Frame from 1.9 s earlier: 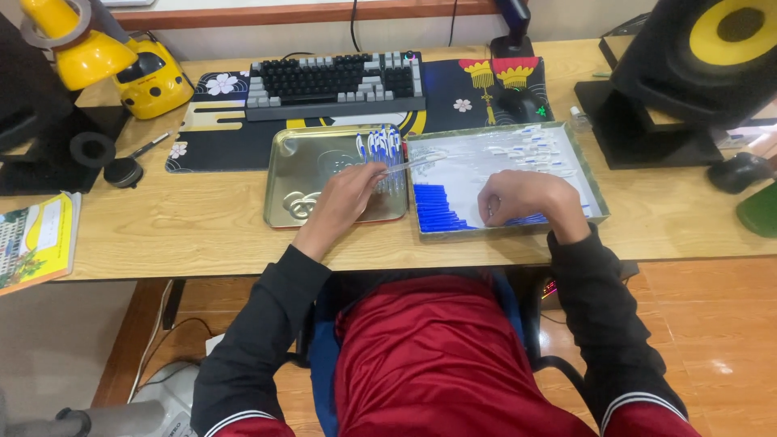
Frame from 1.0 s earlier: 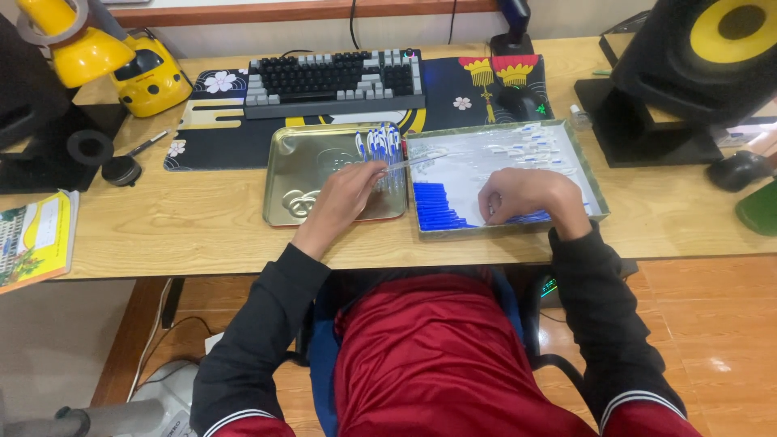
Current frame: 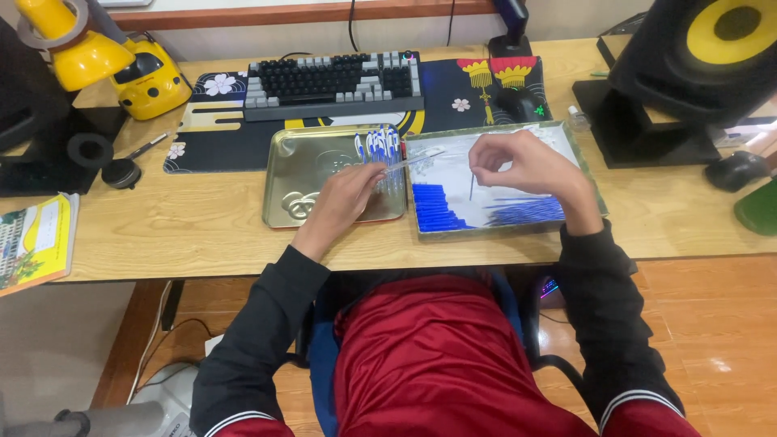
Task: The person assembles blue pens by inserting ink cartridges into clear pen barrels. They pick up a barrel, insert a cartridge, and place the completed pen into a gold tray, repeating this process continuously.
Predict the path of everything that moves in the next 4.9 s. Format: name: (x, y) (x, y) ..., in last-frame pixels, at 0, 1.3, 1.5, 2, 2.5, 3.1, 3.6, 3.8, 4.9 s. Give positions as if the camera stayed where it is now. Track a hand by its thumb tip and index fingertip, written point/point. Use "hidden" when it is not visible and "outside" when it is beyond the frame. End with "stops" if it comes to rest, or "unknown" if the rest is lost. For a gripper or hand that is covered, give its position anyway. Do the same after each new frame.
clear pen barrel with white clip: (409, 161) (406, 161) (408, 163) (410, 177) (409, 178) (409, 181) (407, 167) stops
thin blue ink cartridge: (471, 185) (454, 147) (450, 152) (434, 174) (417, 177) (415, 180) (407, 167) stops
right hand: (473, 178)/(467, 167) (467, 152)/(459, 147) (467, 156)/(457, 151) (449, 175)/(450, 172) (431, 163)/(432, 159) (435, 162)/(450, 183) (481, 117)/(470, 120) (459, 170)/(457, 166) (442, 187)/(442, 184)

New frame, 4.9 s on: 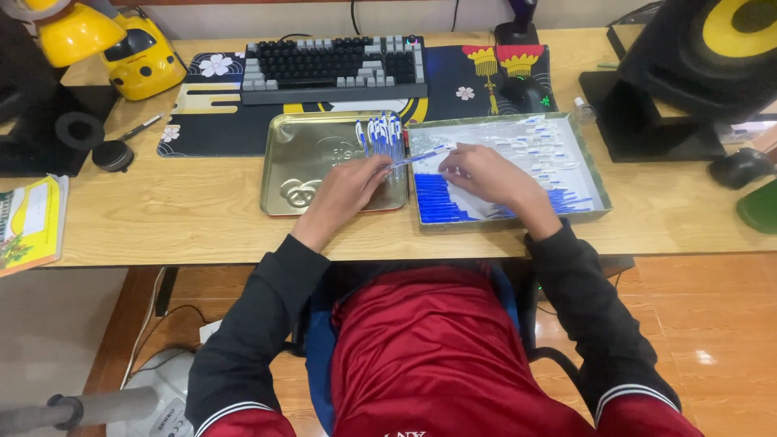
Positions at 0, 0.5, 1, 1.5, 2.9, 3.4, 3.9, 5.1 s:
blue pen plunger: hidden hidden (433, 192) (433, 192) (470, 135) (465, 136) (472, 131) (460, 143)
right hand: (445, 177)/(444, 174) (437, 181)/(436, 180) (431, 189)/(432, 186) (437, 199)/(434, 193) (473, 141)/(469, 130) (466, 139)/(462, 131) (468, 138)/(464, 130) (469, 147)/(460, 137)

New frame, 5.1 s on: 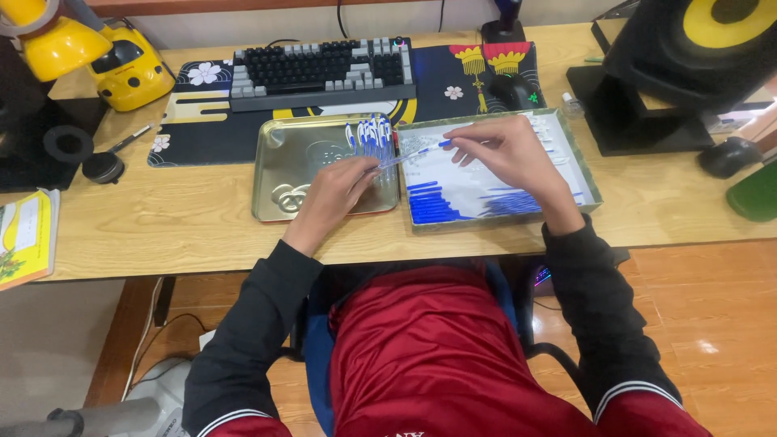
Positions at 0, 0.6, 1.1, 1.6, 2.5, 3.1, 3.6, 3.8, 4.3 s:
clear pen barrel with white clip: (404, 158) (401, 159) (406, 170) (410, 173) (354, 148) (353, 145) hidden hidden hidden
blue pen plunger: (448, 143) (447, 150) (430, 169) (434, 172) hidden hidden hidden hidden hidden
clear pen barrel with white clip: hidden hidden hidden hidden hidden (478, 164) (470, 155) (454, 166) (414, 192)
left hand: (374, 176)/(383, 167) (371, 171)/(376, 165) (377, 176)/(384, 171) (382, 179)/(389, 174) (367, 171)/(353, 184) (374, 174)/(366, 175) (369, 168)/(374, 167) (384, 178)/(389, 169) (404, 199)/(412, 192)
right hand: (457, 147)/(447, 137) (449, 154)/(439, 146) (440, 171)/(422, 165) (429, 182)/(415, 164) (458, 132)/(451, 126) (469, 175)/(466, 167) (460, 163)/(455, 153) (438, 176)/(437, 173) (418, 199)/(410, 182)

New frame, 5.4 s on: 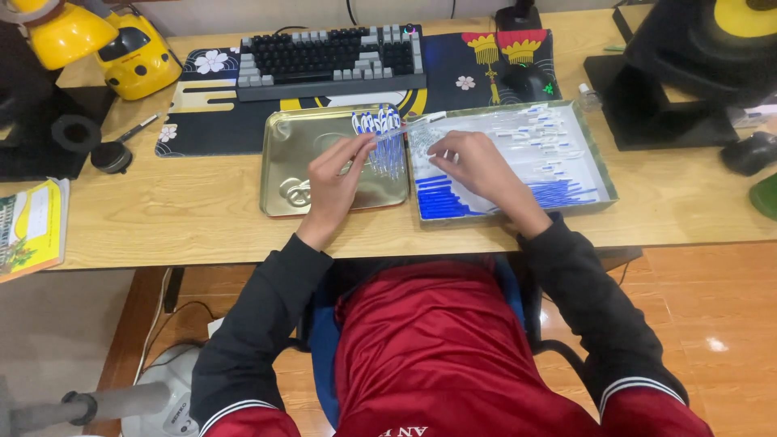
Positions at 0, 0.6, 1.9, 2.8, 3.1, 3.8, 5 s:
clear pen barrel with white clip: (407, 127) (409, 132) (417, 140) (417, 157) (412, 152) stops
thin blue ink cartridge: hidden hidden hidden hidden hidden (512, 191) (537, 167)
left hand: (374, 144)/(379, 134) (377, 147)/(382, 137) (380, 153)/(389, 143) (389, 164)/(401, 157) (390, 164)/(401, 156) (389, 164)/(401, 156) (392, 168)/(399, 150)
right hand: (435, 161)/(429, 155) (432, 168)/(427, 164) (460, 138)/(453, 127) (445, 163)/(438, 152) (444, 180)/(439, 171) (507, 202)/(509, 193) (516, 150)/(516, 152)

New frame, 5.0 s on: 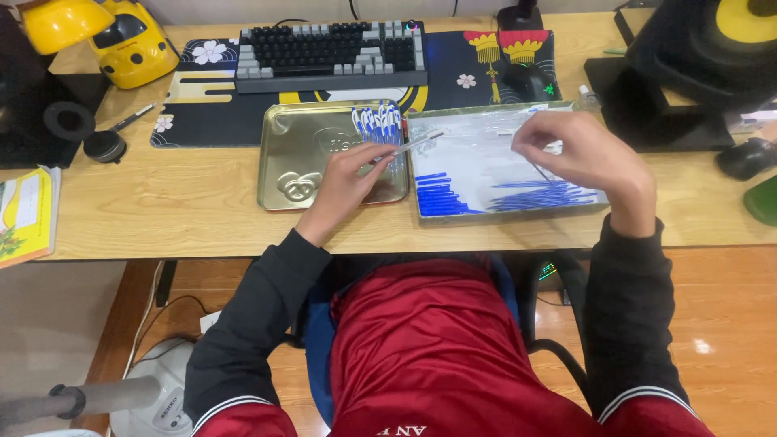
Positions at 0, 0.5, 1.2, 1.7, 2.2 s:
clear pen barrel with white clip: (412, 144) (417, 154) stops
thin blue ink cartridge: (537, 168) (489, 145) (474, 158) stops
left hand: (392, 164)/(399, 146) (389, 164)/(403, 156) stops
right hand: (517, 149)/(516, 152) (486, 147)/(480, 141) (463, 160)/(461, 154) stops

